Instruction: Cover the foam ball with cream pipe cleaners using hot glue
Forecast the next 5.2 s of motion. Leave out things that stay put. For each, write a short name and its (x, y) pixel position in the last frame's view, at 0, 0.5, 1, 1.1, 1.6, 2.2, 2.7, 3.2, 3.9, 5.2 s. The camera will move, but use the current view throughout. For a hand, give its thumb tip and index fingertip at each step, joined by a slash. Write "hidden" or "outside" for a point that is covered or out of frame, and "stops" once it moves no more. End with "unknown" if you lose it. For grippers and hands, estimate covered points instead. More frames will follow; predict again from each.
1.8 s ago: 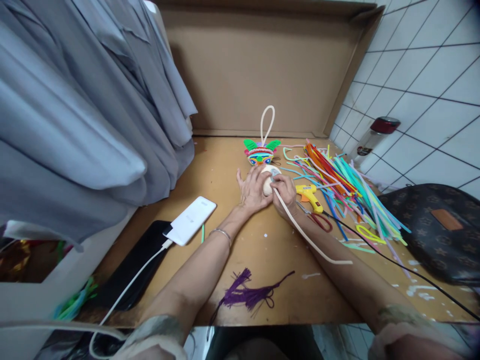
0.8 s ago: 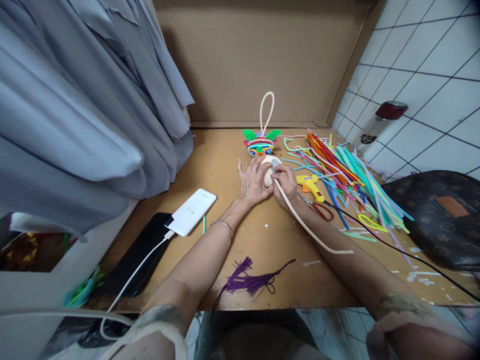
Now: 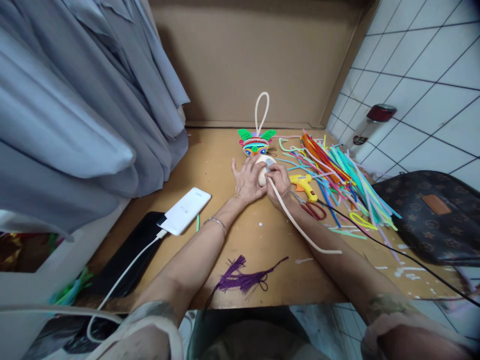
cream-wrapped foam ball: (265, 169) (265, 169) (265, 170) (265, 169) (264, 168) (261, 172) (260, 171) (261, 171) (252, 166) (274, 180)
cream pipe cleaner: (297, 227) (297, 226) (296, 225) (296, 225) (294, 221) (307, 206) (306, 206) (306, 206) (282, 199) (247, 226)
yellow hot glue gun: (303, 183) (303, 183) (303, 183) (303, 183) (303, 183) (303, 183) (303, 183) (303, 183) (303, 183) (310, 163)
left hand: (269, 180)/(265, 165) (270, 180)/(265, 165) (270, 180)/(266, 166) (270, 181)/(265, 166) (269, 179)/(264, 164) (264, 183)/(261, 163) (263, 186)/(261, 163) (266, 185)/(261, 162) (261, 175)/(247, 158) (274, 193)/(269, 167)
right hand: (267, 176)/(264, 177) (268, 176)/(263, 177) (268, 176)/(263, 177) (268, 176)/(263, 178) (266, 174)/(262, 175) (267, 170)/(264, 170) (266, 169)/(262, 172) (266, 169)/(262, 172) (260, 172)/(256, 164) (305, 173)/(315, 168)

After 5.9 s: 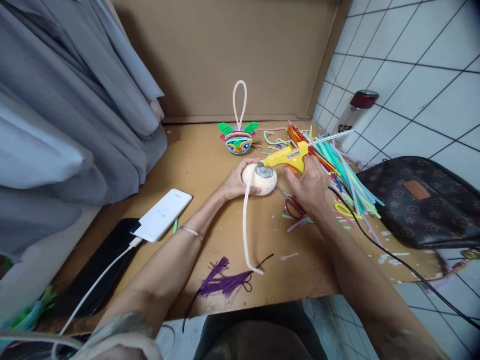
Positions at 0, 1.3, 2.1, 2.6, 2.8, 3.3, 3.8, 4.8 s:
cream pipe cleaner: (245, 226) (238, 227) (238, 228) (238, 227) (239, 227) (239, 227) (239, 224) (316, 185)
yellow hot glue gun: (289, 157) (288, 157) (288, 157) (289, 158) (289, 159) (290, 158) (297, 170) (305, 173)
right hand: (286, 167)/(295, 162) (289, 169)/(292, 164) (289, 169)/(291, 165) (290, 169)/(293, 166) (290, 170)/(292, 166) (288, 169)/(292, 167) (295, 175)/(302, 178) (274, 171)/(273, 174)

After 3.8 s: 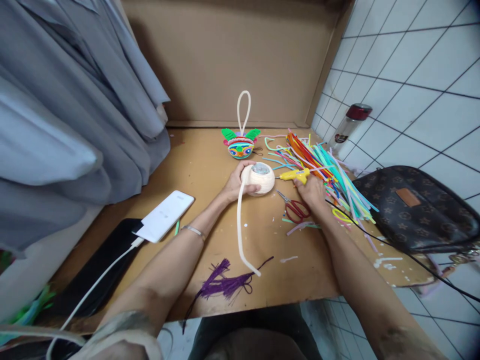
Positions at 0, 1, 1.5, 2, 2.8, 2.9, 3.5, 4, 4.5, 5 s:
cream pipe cleaner: (239, 226) (315, 189) (319, 182) (321, 181) (324, 187) stops
left hand: (261, 190)/(254, 165) (266, 195)/(262, 169) (266, 196)/(264, 171) (266, 197)/(264, 171) (261, 175)/(263, 172) (261, 176)/(263, 172) (259, 176)/(260, 168) (259, 175)/(260, 172) (263, 189)/(263, 174) (271, 197)/(263, 171)
right hand: (294, 180)/(300, 183) (275, 176)/(274, 178) (273, 180)/(274, 181) (271, 182)/(272, 185) (269, 182)/(269, 186) (268, 182)/(269, 186) (268, 182)/(268, 186) (268, 182)/(268, 186) (270, 181)/(269, 184) (268, 180)/(268, 182)

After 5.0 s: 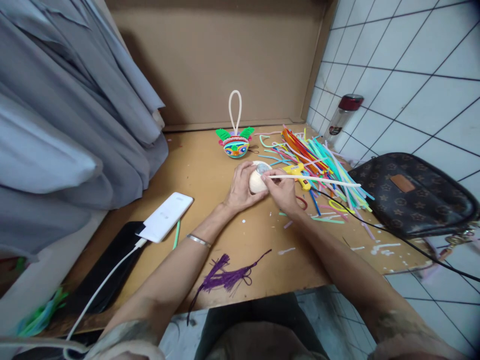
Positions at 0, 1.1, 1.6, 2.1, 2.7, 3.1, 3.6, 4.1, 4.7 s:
cream-wrapped foam ball: (259, 178) (253, 172) (246, 174) (250, 176) (254, 180) stops
cream pipe cleaner: (315, 178) (281, 201) (227, 209) (236, 215) (241, 228) (244, 227) (241, 225) (245, 226) (234, 224)
yellow hot glue gun: (297, 173) (297, 173) (290, 171) (287, 154) (276, 159) (277, 158) (277, 159) (278, 159) (274, 160)
left hand: (268, 193)/(258, 167) (261, 184)/(245, 162) (249, 185)/(240, 162) (252, 192)/(247, 163) (256, 196)/(252, 165) (256, 196)/(252, 165) (256, 197)/(252, 165) (256, 198)/(253, 165) (257, 194)/(253, 164)
right hand: (263, 176)/(263, 177) (257, 185)/(252, 181) (284, 180)/(298, 176) (288, 166)/(293, 159) (280, 169)/(283, 161) (280, 170)/(283, 160) (281, 171)/(284, 162) (280, 171)/(284, 163) (277, 172)/(280, 168)

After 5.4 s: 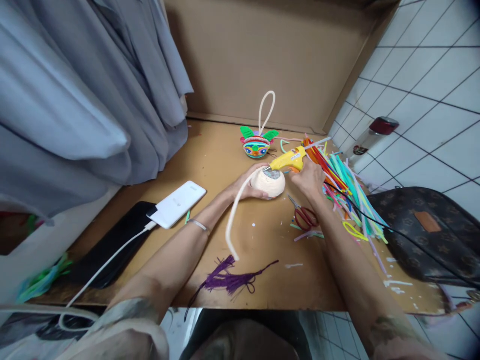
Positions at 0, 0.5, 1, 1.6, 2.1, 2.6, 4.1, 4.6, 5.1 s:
cream pipe cleaner: (232, 214) (243, 219) (233, 215) (226, 212) (234, 212) (236, 214) (234, 213) stops
right hand: (291, 171)/(297, 166) (293, 167)/(299, 161) (292, 165)/(299, 157) (296, 168)/(299, 162) (296, 166)/(302, 161) (299, 166)/(303, 161) stops

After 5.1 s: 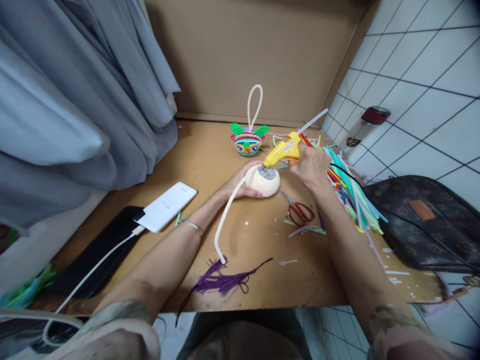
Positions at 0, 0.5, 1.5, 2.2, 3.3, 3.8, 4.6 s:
cream pipe cleaner: (224, 213) (224, 212) (222, 212) (222, 212) (223, 211) (224, 205) (299, 187)
yellow hot glue gun: (284, 150) (284, 150) (284, 150) (284, 152) (285, 153) (295, 170) (296, 179)
right hand: (292, 160)/(295, 154) (292, 160)/(294, 154) (289, 160)/(295, 154) (291, 161)/(295, 156) (294, 162)/(296, 157) (295, 177)/(307, 174) (269, 168)/(261, 168)

